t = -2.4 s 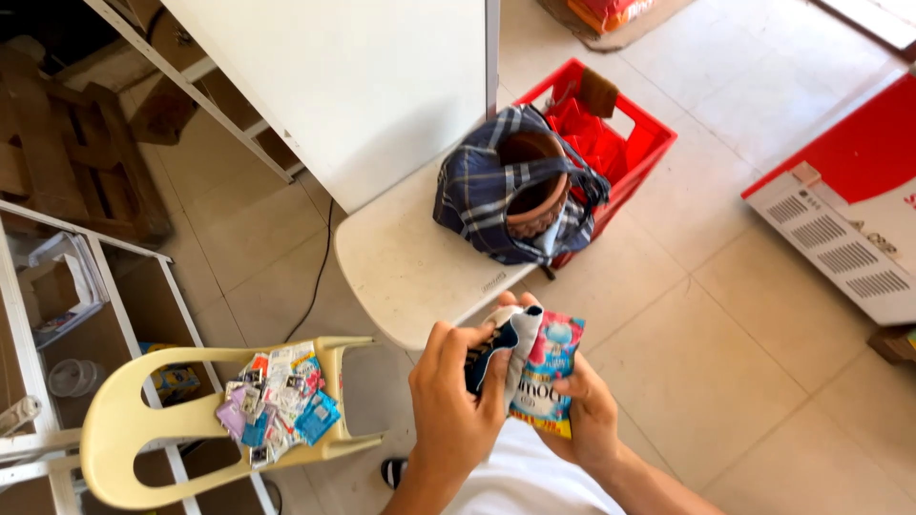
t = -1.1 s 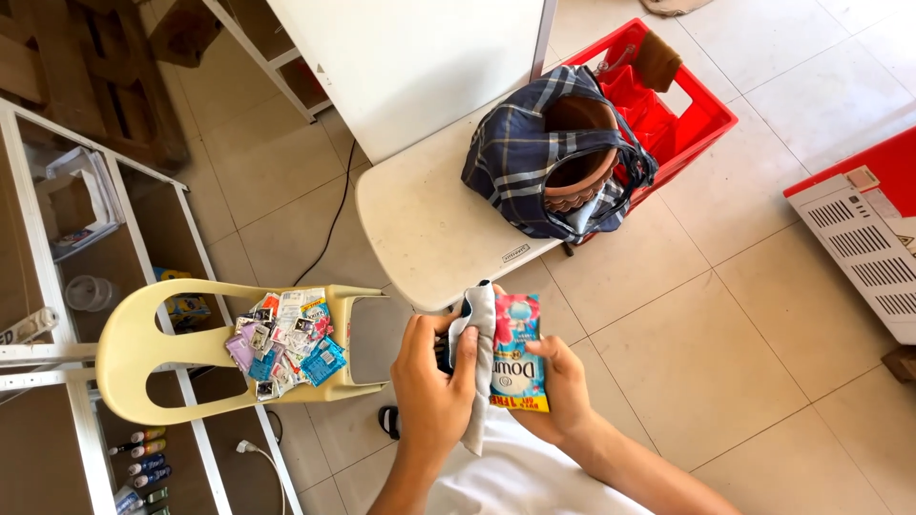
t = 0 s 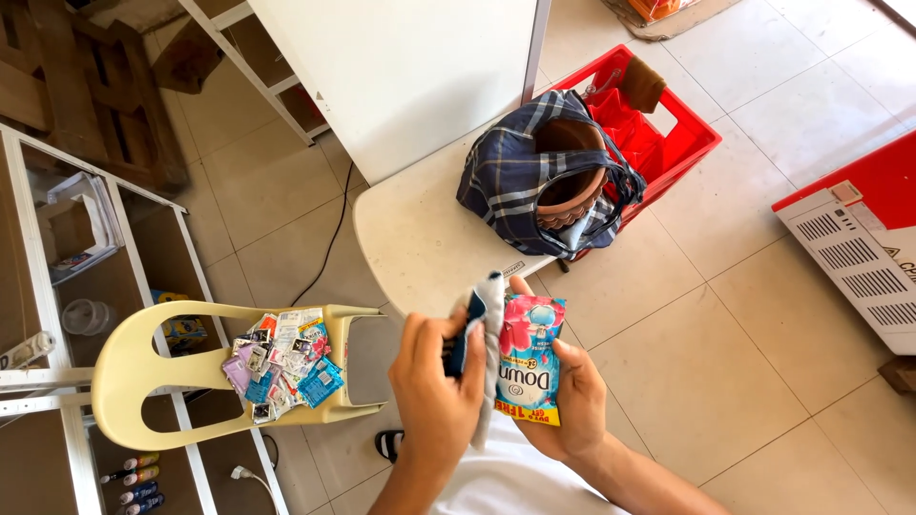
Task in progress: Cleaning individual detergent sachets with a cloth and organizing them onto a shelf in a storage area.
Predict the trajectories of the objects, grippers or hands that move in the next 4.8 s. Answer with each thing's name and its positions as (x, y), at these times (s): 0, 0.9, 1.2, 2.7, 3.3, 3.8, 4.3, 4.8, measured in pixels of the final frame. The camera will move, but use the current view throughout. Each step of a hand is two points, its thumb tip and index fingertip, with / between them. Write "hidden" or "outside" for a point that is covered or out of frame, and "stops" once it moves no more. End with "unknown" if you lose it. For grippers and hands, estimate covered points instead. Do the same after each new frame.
grey and navy cloth: (482, 343) (567, 362) (575, 389) (547, 317) (535, 311) (555, 324) (462, 321) (491, 339)
blue Downy sachet: (528, 359) (543, 342) (534, 323) (528, 366) (524, 366) (530, 365) (535, 341) (530, 342)
left hand: (480, 329)/(465, 329) (537, 380)/(557, 346) (541, 391)/(567, 368) (510, 332)/(533, 299) (504, 325)/(519, 291) (526, 335)/(539, 303) (452, 299)/(471, 294) (487, 324)/(498, 325)
right hand: (552, 349)/(515, 281) (618, 318)/(528, 274) (627, 305)/(538, 261) (521, 383)/(515, 350) (515, 377)/(510, 349) (517, 380)/(511, 362) (536, 359)/(538, 304) (520, 352)/(532, 303)

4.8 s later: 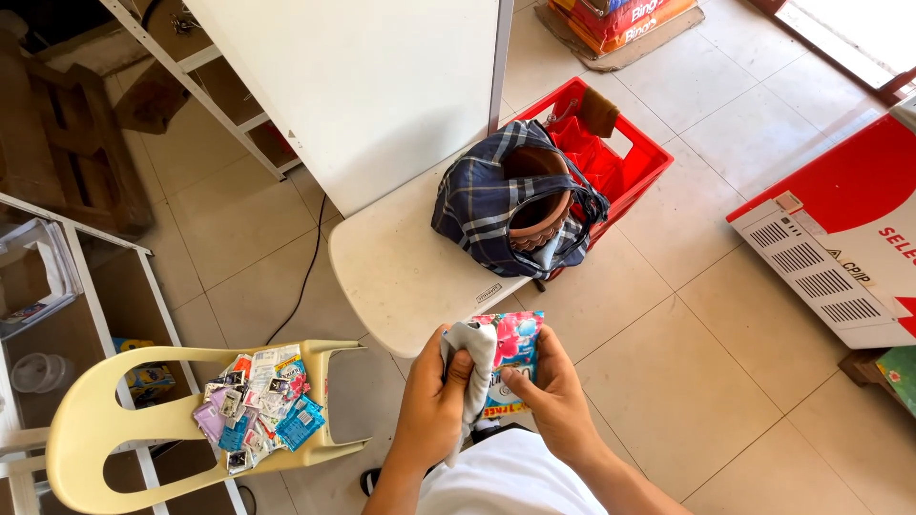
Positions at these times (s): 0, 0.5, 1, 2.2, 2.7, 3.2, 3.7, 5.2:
grey and navy cloth: (472, 365) (527, 394) (536, 375) (524, 376) (522, 372) (534, 396) (465, 370) outside
blue Downy sachet: (511, 363) (531, 363) (510, 426) (512, 410) (509, 412) (509, 422) (483, 414) outside
left hand: (467, 350)/(478, 349) (519, 380)/(524, 369) (523, 384)/(534, 348) (489, 382)/(522, 347) (498, 381)/(515, 350) (509, 405)/(529, 377) (446, 387)/(457, 344) outside/(104, 493)
right hand: (501, 374)/(510, 324) (556, 332)/(489, 322) (509, 398)/(495, 384) (515, 407)/(501, 383) (515, 410)/(500, 375) (497, 419)/(480, 367) (488, 428)/(474, 399) (213, 480)/(180, 481)

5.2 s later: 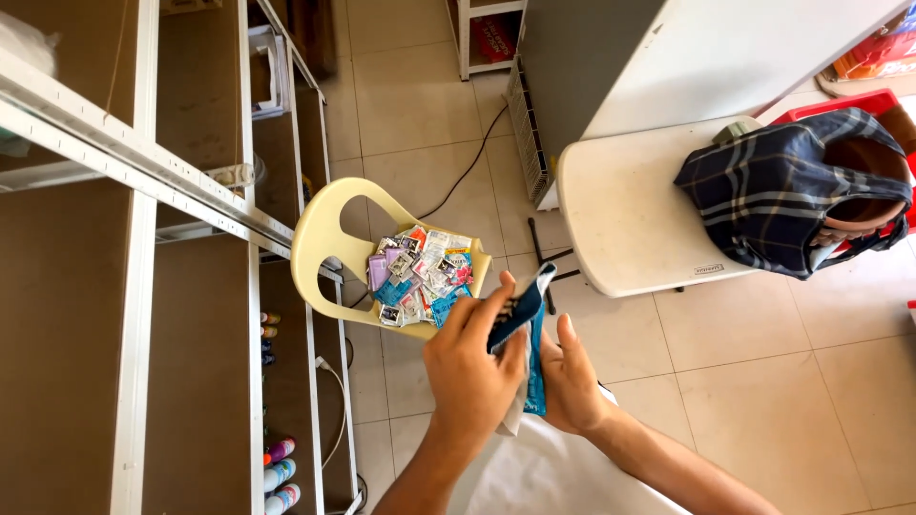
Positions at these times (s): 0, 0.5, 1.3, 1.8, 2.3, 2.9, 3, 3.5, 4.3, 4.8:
grey and navy cloth: (518, 318) (467, 265) (397, 190) (348, 195) (276, 212) (196, 277) (170, 286) (149, 394) outside outside
blue Downy sachet: (535, 369) (429, 249) (374, 163) (323, 187) (327, 219) (303, 286) (302, 302) (239, 357) outside outside
left hand: (514, 330)/(510, 286) (468, 277)/(455, 241) (401, 218)/(378, 175) (346, 226)/(323, 186) (290, 240)/(246, 210) (206, 290)/(175, 270) (176, 294)/(154, 279) (131, 386)/(117, 382) outside outside
right hand: (563, 320)/(493, 309) (489, 239)/(435, 219) (383, 158)/(369, 169) (329, 175)/(311, 189) (325, 205)/(308, 219) (317, 304)/(290, 293) (320, 320)/(289, 309) (252, 368)/(218, 360) (145, 488)/(90, 471) outside

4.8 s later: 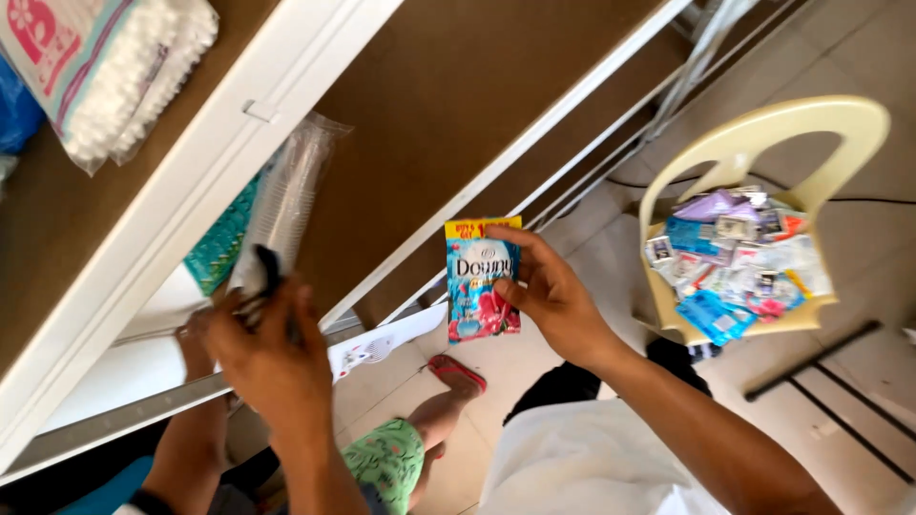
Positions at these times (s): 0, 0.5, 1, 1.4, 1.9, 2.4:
grey and navy cloth: (262, 283) (181, 315) (198, 371) (228, 398) (220, 410) (198, 400)
blue Downy sachet: (482, 279) (320, 252) (245, 201) (265, 171) (270, 149) hidden
sleeve of clear plastic cups: (286, 207) (278, 244) (289, 289) (316, 331) (289, 359) (278, 372)
left hand: (305, 293)/(290, 279) (270, 325)/(206, 327) (264, 382)/(218, 393) (288, 411)/(247, 415) (280, 413)/(238, 425) (259, 395)/(220, 418)
right hand: (498, 291)/(491, 236) (335, 264)/(311, 204) (274, 211)/(228, 158) (261, 203)/(259, 141) (288, 175)/(266, 124) (282, 179)/(271, 161)

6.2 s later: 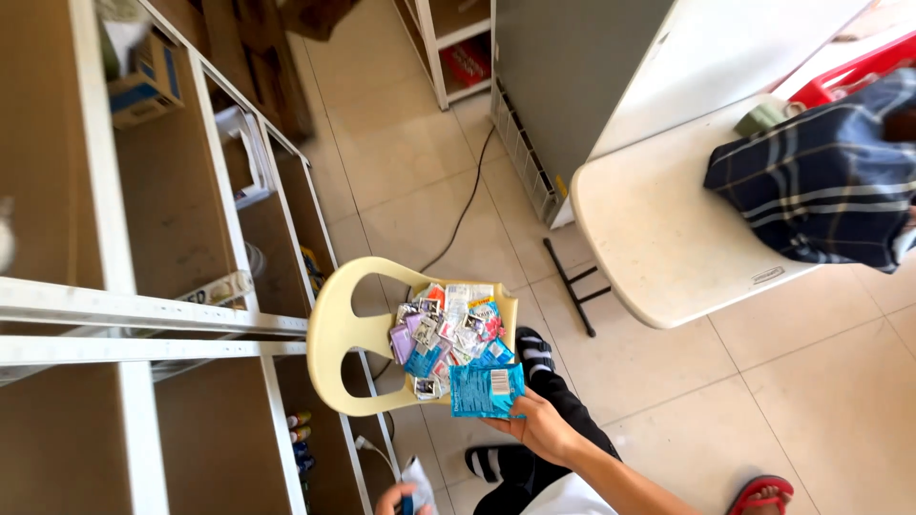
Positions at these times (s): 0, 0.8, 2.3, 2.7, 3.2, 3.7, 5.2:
grey and navy cloth: (414, 486) (484, 480) (766, 430) outside outside outside outside
blue Downy sachet: (487, 391) (531, 472) (771, 424) outside outside outside outside
left hand: (431, 506)/(412, 486) (497, 487)/(483, 453) (779, 392)/(737, 386) outside/(898, 339) outside outside outside
right hand: (511, 411)/(487, 386) (541, 502)/(500, 444) (850, 446)/(721, 368) outside/(854, 343) outside outside outside

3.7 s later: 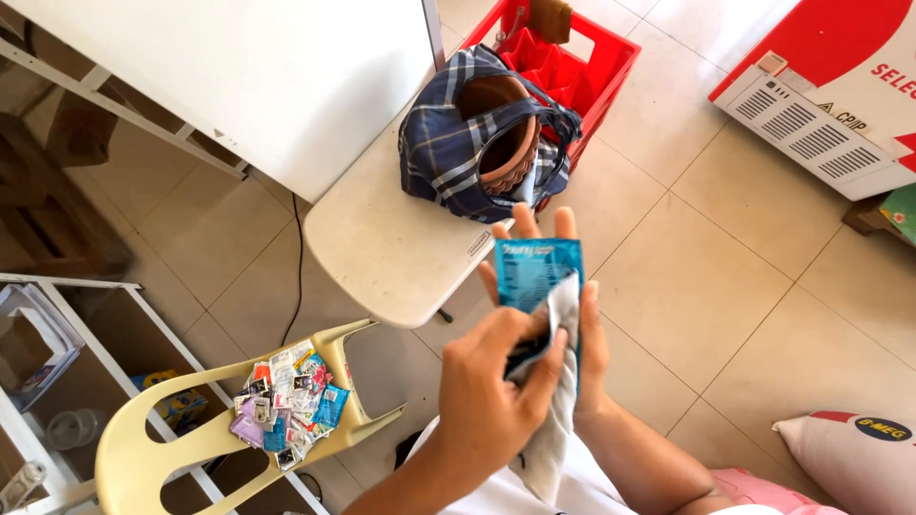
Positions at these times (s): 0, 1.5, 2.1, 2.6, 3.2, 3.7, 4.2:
grey and navy cloth: (551, 379) (481, 342) (504, 328) (474, 329) (408, 398) (254, 467) outside
blue Downy sachet: (535, 286) (447, 278) (477, 272) (508, 372) (382, 330) (344, 469) (304, 507)
left hand: (562, 343)/(548, 341) (481, 316)/(471, 306) (506, 302)/(499, 288) (471, 285)/(463, 278) (415, 383)/(403, 364) (266, 456)/(233, 442) outside
right hand: (587, 286)/(559, 208) (492, 284)/(461, 223) (521, 293)/(466, 286) (509, 289)/(464, 249) (423, 333)/(397, 259) (327, 448)/(304, 414) (326, 488)/(288, 491)

